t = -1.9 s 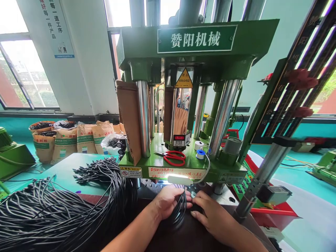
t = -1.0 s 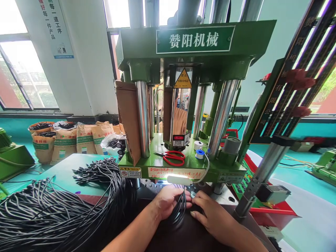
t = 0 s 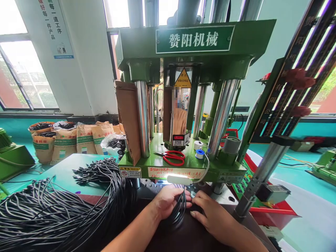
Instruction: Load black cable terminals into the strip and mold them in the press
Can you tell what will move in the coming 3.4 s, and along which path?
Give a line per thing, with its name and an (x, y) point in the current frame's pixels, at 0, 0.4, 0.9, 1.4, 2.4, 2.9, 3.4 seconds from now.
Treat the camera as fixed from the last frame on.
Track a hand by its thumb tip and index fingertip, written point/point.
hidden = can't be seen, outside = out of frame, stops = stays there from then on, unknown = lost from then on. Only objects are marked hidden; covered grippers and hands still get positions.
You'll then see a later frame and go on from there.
small bunch of black cables: (180, 208) (180, 208) (180, 208) (180, 208) (180, 208) (178, 215) (176, 218)
left hand: (185, 189)/(188, 190) (186, 189)/(189, 189) (185, 189)/(189, 189) (185, 189)/(188, 189) (186, 189)/(188, 189) (184, 196)/(185, 196) (181, 202)/(183, 202)
right hand: (194, 212)/(192, 211) (194, 212)/(192, 211) (193, 211)/(191, 210) (194, 212)/(191, 211) (194, 212)/(191, 211) (191, 216)/(188, 216) (180, 179)/(180, 174)

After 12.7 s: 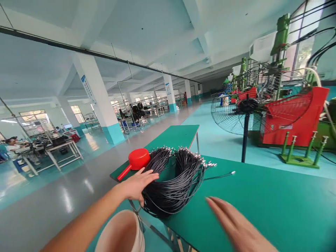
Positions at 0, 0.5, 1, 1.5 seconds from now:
large bundle of black cables with metal terminals: (168, 193) (151, 186) (151, 182) (154, 157)
left hand: (145, 208)/(160, 178) (143, 189)/(148, 180) (145, 186)/(150, 174) (144, 146)/(151, 144)
right hand: (188, 235)/(183, 193) (154, 193)/(157, 183) (156, 192)/(156, 187) (158, 169)/(161, 163)

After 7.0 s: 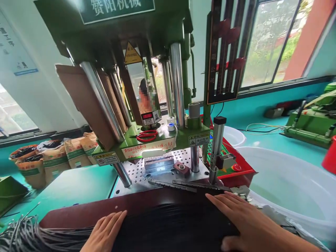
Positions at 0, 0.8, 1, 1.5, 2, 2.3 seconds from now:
large bundle of black cables with metal terminals: (168, 228) (160, 229) (156, 230) (152, 232) (147, 232) (146, 231)
left hand: (127, 251)/(130, 212) (148, 211)/(149, 208) (148, 216)/(151, 210) (146, 228)/(151, 210) (147, 214)/(149, 209) (147, 214)/(149, 210)
right hand: (225, 240)/(207, 195) (186, 211)/(184, 199) (200, 218)/(195, 202) (165, 221)/(163, 203) (158, 207)/(155, 208) (158, 203)/(158, 205)

